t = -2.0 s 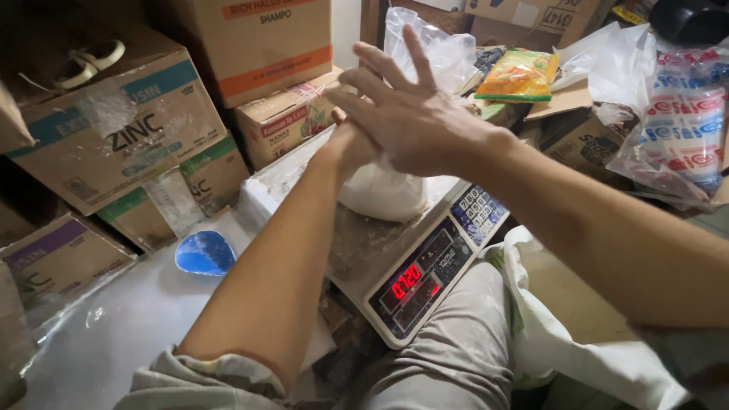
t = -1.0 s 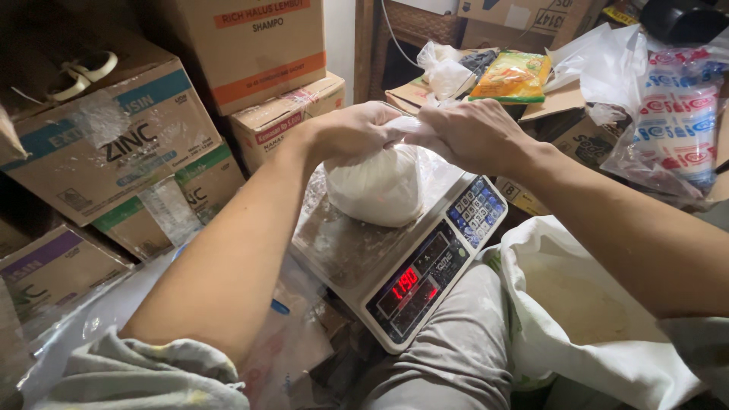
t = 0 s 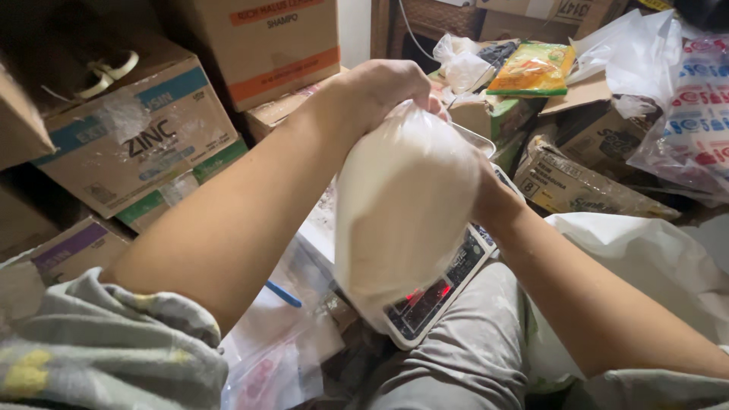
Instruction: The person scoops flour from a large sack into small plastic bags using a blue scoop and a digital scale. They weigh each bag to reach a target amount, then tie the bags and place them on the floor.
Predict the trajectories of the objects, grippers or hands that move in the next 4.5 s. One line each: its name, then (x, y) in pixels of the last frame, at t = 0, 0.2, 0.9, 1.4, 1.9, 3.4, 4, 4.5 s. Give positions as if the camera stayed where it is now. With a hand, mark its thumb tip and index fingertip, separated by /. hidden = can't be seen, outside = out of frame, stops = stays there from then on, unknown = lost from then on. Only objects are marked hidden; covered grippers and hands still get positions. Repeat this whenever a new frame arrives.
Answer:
clear plastic bag filled with flour: (404, 205) (470, 172) (434, 145) (408, 170) (394, 197) (400, 204) stops
left hand: (430, 98)/(442, 101) (428, 91)/(439, 90) (425, 54)/(437, 52) (423, 81)/(432, 79) (400, 107)/(386, 107) (373, 126)/(350, 111) (393, 144)/(387, 135) (370, 123)/(368, 126)
right hand: (435, 150)/(426, 143) (458, 152)/(428, 154) (430, 75)/(439, 104) (426, 71)/(431, 102) (409, 83)/(402, 105) (395, 130)/(424, 108) (406, 138)/(419, 110) (391, 142)/(393, 120)

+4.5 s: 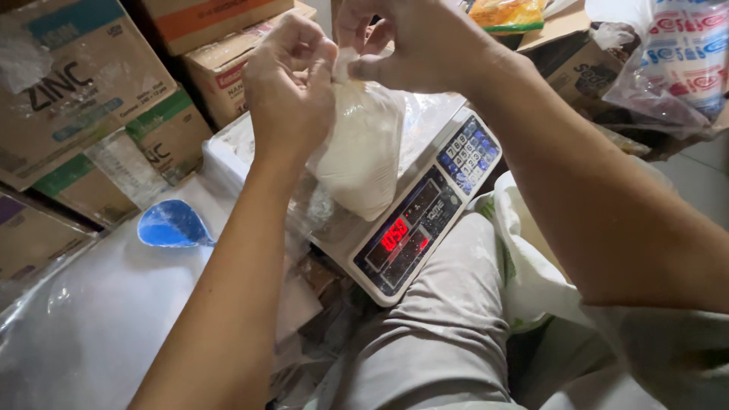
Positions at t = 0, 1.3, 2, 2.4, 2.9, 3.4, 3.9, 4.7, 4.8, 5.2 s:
clear plastic bag filled with flour: (360, 146) (373, 146) (376, 149) (376, 150) (375, 159) (377, 161) (395, 172) (372, 146) (372, 147) (374, 153)
left hand: (325, 47)/(322, 52) (389, 56)/(388, 37) (391, 48)/(397, 56) (390, 36)/(387, 37) (393, 32)/(392, 42) unknown
right hand: (351, 71)/(351, 43) (377, 25)/(388, 51) (399, 23)/(409, 47) (405, 74)/(408, 54) (381, 42)/(394, 57) (383, 38)/(400, 56) (386, 47)/(404, 61) unknown

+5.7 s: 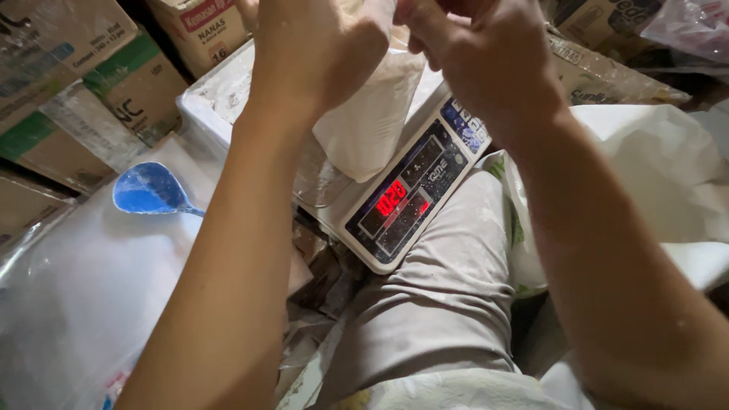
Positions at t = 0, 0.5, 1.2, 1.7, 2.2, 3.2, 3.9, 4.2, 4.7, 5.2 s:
clear plastic bag filled with flour: (367, 114) (360, 120) (354, 94) (376, 99) (368, 106) (367, 111) (412, 47) (563, 79) outside outside
left hand: (367, 11)/outside (376, 17)/(355, 35) outside/(389, 6) (373, 10)/(372, 14) outside/(358, 2) outside/(357, 28) (329, 57)/(352, 57) (461, 65)/(514, 47) (696, 212)/outside outside
right hand: (409, 3)/(401, 20) (371, 42)/(371, 74) (372, 36)/(384, 65) (402, 29)/(399, 62) outside outside/(338, 15) outside outside outside outside

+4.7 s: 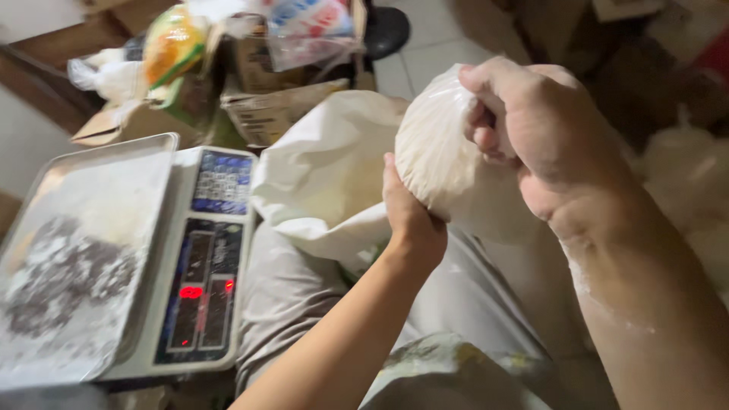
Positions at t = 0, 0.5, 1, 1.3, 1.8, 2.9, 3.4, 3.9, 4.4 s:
clear plastic bag filled with flour: (461, 154) (609, 248) (628, 326) (703, 261) (728, 235) (728, 235) hidden hidden hidden
left hand: (387, 158)/(425, 145) (557, 212)/(590, 236) (649, 258)/(642, 281) (718, 240)/outside (673, 237)/(686, 260) (596, 190)/(613, 224) (396, 240)/(415, 222) (250, 319)/(251, 308) outside
right hand: (474, 70)/(473, 103) (669, 205)/(661, 216) (689, 284)/(667, 287) outside (691, 235)/(672, 236) (568, 177)/(553, 175) (387, 181)/(379, 185) (229, 291)/(224, 292) outside

